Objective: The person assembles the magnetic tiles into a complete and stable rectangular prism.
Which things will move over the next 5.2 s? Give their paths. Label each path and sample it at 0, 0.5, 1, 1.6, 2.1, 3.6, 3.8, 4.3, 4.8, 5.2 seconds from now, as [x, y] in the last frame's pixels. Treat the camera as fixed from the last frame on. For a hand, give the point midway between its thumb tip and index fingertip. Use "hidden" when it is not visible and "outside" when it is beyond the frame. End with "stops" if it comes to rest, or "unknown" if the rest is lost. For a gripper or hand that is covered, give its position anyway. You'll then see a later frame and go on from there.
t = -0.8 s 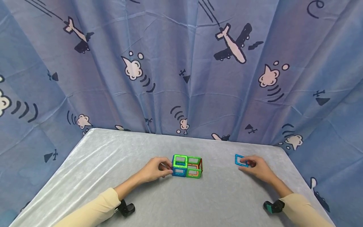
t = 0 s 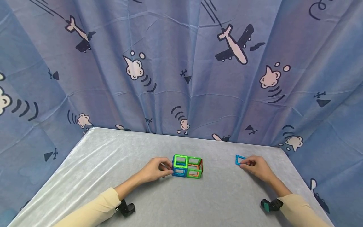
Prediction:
blue square magnetic tile: [242, 161] [239, 159] [228, 156] [216, 156] [205, 158] [195, 162] stops
left hand: [179, 170] [179, 170] [180, 170] [179, 170] [179, 170] [180, 170] [180, 170] [182, 161] stops
right hand: [246, 164] [243, 162] [233, 161] [220, 160] [211, 163] [199, 169] [199, 168] [206, 163] stops

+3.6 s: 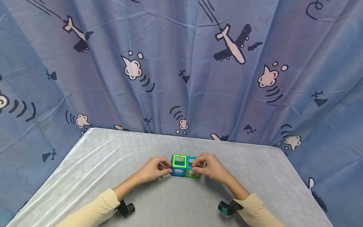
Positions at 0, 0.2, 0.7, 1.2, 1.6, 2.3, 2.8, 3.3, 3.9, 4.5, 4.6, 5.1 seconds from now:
left hand: [178, 169] [178, 170] [180, 161] stops
right hand: [198, 169] [198, 168] [205, 163] [204, 163] [203, 163] [203, 163] [203, 163] stops

